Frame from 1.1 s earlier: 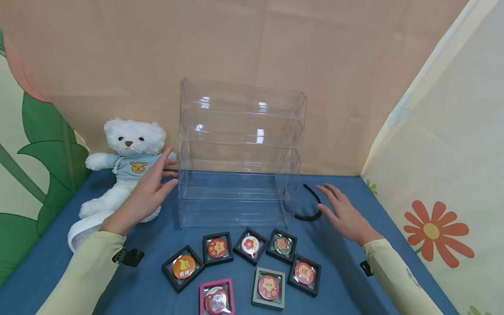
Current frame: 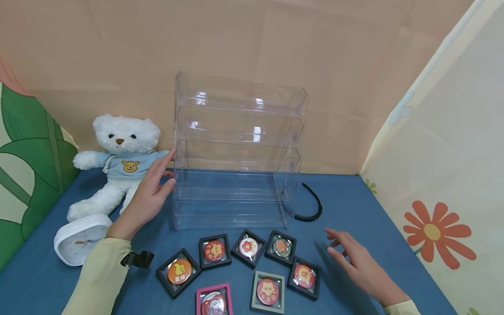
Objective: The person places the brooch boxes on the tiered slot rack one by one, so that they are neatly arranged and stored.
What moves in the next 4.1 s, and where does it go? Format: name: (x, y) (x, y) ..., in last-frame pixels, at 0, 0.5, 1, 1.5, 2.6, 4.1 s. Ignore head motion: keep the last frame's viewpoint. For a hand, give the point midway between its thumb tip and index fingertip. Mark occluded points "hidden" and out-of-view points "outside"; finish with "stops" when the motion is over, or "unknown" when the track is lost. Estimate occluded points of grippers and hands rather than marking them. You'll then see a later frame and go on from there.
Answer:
black square box with red and yellow brooch: (304, 277) (304, 277) (304, 277) (304, 277) (306, 279) (299, 263)
right hand: (320, 238) (318, 270) (315, 279) (309, 278) (312, 281) (307, 259)

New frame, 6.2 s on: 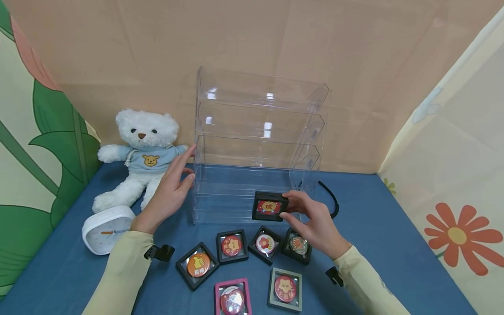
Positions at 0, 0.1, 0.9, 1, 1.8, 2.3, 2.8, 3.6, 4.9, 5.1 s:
black square box with red and yellow brooch: (270, 207) (268, 204) (259, 187) (258, 185) (248, 168) (242, 158) (237, 149) (229, 142) (215, 150) (215, 150)
right hand: (278, 207) (277, 205) (267, 188) (266, 186) (257, 168) (250, 158) (245, 149) (237, 142) (222, 147) (221, 147)

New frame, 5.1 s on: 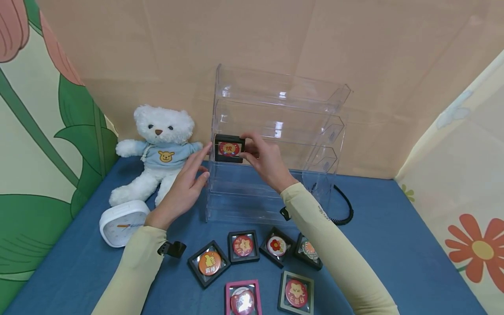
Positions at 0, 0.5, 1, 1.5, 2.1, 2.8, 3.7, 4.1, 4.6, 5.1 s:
right hand: (236, 147) (236, 147) (243, 146) (251, 160) (260, 176) (275, 198) (301, 228) (309, 241) (315, 247) (314, 254)

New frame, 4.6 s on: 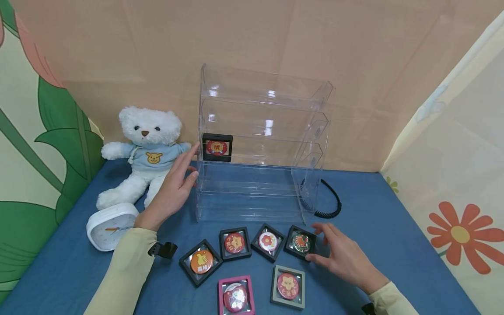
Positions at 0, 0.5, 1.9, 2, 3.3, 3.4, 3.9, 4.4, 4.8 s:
black square box with green and orange brooch: (300, 243) (300, 242) (301, 242) (301, 243) (303, 246) (304, 246) (303, 236) (293, 226) (286, 215)
right hand: (304, 241) (304, 248) (304, 245) (304, 246) (309, 244) (310, 243) (310, 236) (301, 225) (295, 215)

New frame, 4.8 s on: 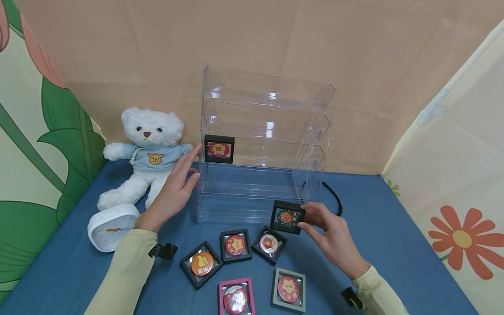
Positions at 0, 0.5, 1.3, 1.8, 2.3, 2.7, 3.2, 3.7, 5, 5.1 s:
black square box with green and orange brooch: (287, 217) (281, 201) (273, 180) (270, 165) (264, 155) (262, 149) (255, 145) (251, 145) (248, 150) (248, 151)
right hand: (297, 217) (290, 202) (284, 181) (280, 165) (273, 155) (271, 148) (264, 145) (259, 144) (255, 150) (255, 150)

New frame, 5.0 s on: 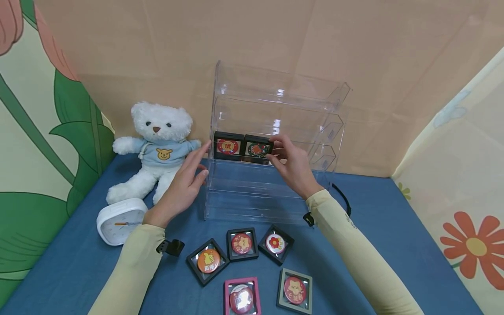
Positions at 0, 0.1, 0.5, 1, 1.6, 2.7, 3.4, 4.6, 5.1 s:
right hand: (265, 149) (265, 148) (268, 148) (279, 151) (285, 177) (292, 215) (299, 232) (304, 258) (307, 270)

